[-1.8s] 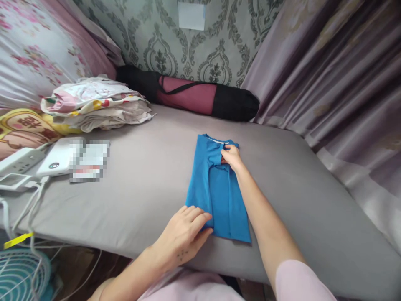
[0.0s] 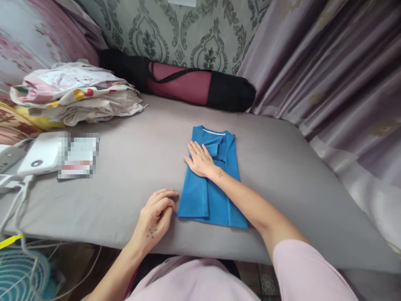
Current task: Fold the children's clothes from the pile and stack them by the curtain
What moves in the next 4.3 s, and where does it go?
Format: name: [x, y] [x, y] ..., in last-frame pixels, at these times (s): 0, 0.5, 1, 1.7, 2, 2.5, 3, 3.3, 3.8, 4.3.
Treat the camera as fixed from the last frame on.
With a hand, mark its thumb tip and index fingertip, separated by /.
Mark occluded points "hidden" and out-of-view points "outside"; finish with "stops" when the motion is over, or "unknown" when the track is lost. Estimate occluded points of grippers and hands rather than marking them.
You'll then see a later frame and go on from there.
blue child's T-shirt: [213, 177] [213, 177] [213, 177] [213, 177] [213, 177] [213, 177] [213, 177] [215, 177] [218, 171] [216, 160]
left hand: [168, 204]/[175, 212] [168, 205]/[176, 210] [185, 187]/[194, 178] [206, 199]/[204, 180] [205, 199]/[204, 180] [204, 202]/[207, 184] [192, 213]/[204, 202] [195, 224]/[202, 213] [199, 209]/[204, 206] [207, 159]/[206, 162]
right hand: [185, 158]/[189, 146] [181, 179]/[187, 162] [200, 164]/[193, 157] [218, 139]/[224, 132] [222, 142]/[226, 137] [214, 165]/[218, 150] [235, 231]/[229, 208] [241, 232]/[233, 221] [248, 217]/[234, 212] [242, 163]/[234, 166]

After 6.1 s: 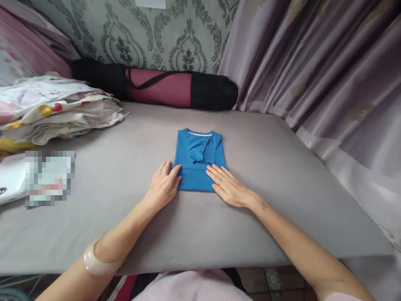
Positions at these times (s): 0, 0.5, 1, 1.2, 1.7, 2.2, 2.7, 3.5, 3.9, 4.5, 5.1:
left hand: [179, 177]/[180, 166] [173, 173]/[169, 177] [176, 181]/[171, 187] [176, 182]/[171, 188] [167, 177]/[165, 184] [176, 172]/[175, 174] [196, 178]/[191, 162] [193, 187]/[191, 167] [194, 194]/[194, 169] [193, 185]/[197, 179] [183, 185]/[197, 175]
right hand: [213, 186]/[204, 171] [195, 175]/[191, 175] [176, 163]/[176, 164] [176, 163]/[176, 164] [173, 180]/[167, 168] [188, 175]/[184, 158] [202, 174]/[206, 158] [222, 170]/[217, 160] [221, 174]/[215, 163] [211, 190]/[205, 178] [224, 185]/[209, 173]

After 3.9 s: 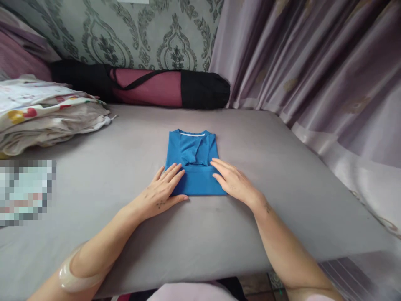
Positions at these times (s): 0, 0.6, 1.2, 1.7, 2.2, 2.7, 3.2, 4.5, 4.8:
blue child's T-shirt: [194, 163] [193, 160] [193, 161] [193, 162] [193, 159] [195, 179] [193, 164] stops
left hand: [187, 198]/[186, 172] [185, 190]/[189, 182] [175, 189]/[189, 178] [165, 189]/[184, 175] [165, 183]/[179, 174] [155, 203]/[172, 192] [170, 153]/[171, 159] [183, 157]/[185, 153] [189, 159]/[189, 151]
right hand: [215, 175]/[209, 163] [205, 193]/[199, 180] [219, 187]/[203, 175] [228, 187]/[208, 171] [228, 182]/[209, 169] [244, 207]/[216, 193] [220, 154]/[216, 159] [200, 157]/[197, 152] [192, 162]/[191, 152]

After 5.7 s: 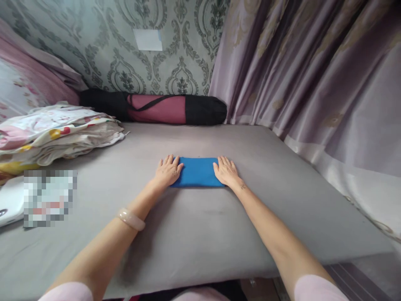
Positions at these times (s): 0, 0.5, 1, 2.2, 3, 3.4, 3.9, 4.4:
blue child's T-shirt: [197, 172] [197, 172] [197, 172] [197, 173] [198, 160] [194, 181] stops
left hand: [184, 164]/[180, 158] [197, 174]/[193, 164] [183, 174]/[179, 164] [178, 161]/[175, 163] [173, 156]/[176, 148] [174, 170]/[183, 166] [193, 173]/[190, 163] [187, 176]/[183, 163]
right hand: [214, 163]/[218, 157] [200, 173]/[200, 163] [211, 172]/[215, 162] [216, 162]/[216, 162] [221, 164]/[218, 156] [221, 182]/[213, 175] [199, 175]/[198, 162] [195, 175]/[194, 161]

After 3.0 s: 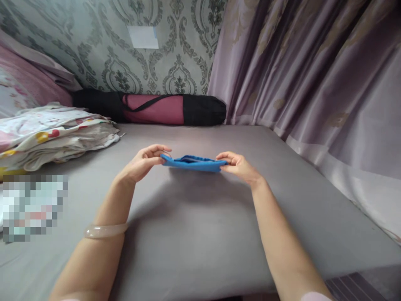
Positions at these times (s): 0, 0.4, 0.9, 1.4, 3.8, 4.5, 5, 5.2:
blue child's T-shirt: [194, 164] [190, 188] [190, 188] [190, 188] [217, 173] [263, 159] [276, 155] [275, 155]
left hand: [167, 160]/[171, 152] [169, 175]/[178, 170] [190, 177]/[188, 166] [184, 181]/[180, 166] unknown
right hand: [219, 168]/[216, 160] [219, 187]/[211, 180] [196, 179]/[195, 165] [192, 180]/[191, 165] [236, 172]/[237, 172] [282, 156]/[280, 151] [295, 148]/[296, 143] [281, 146]/[283, 143]

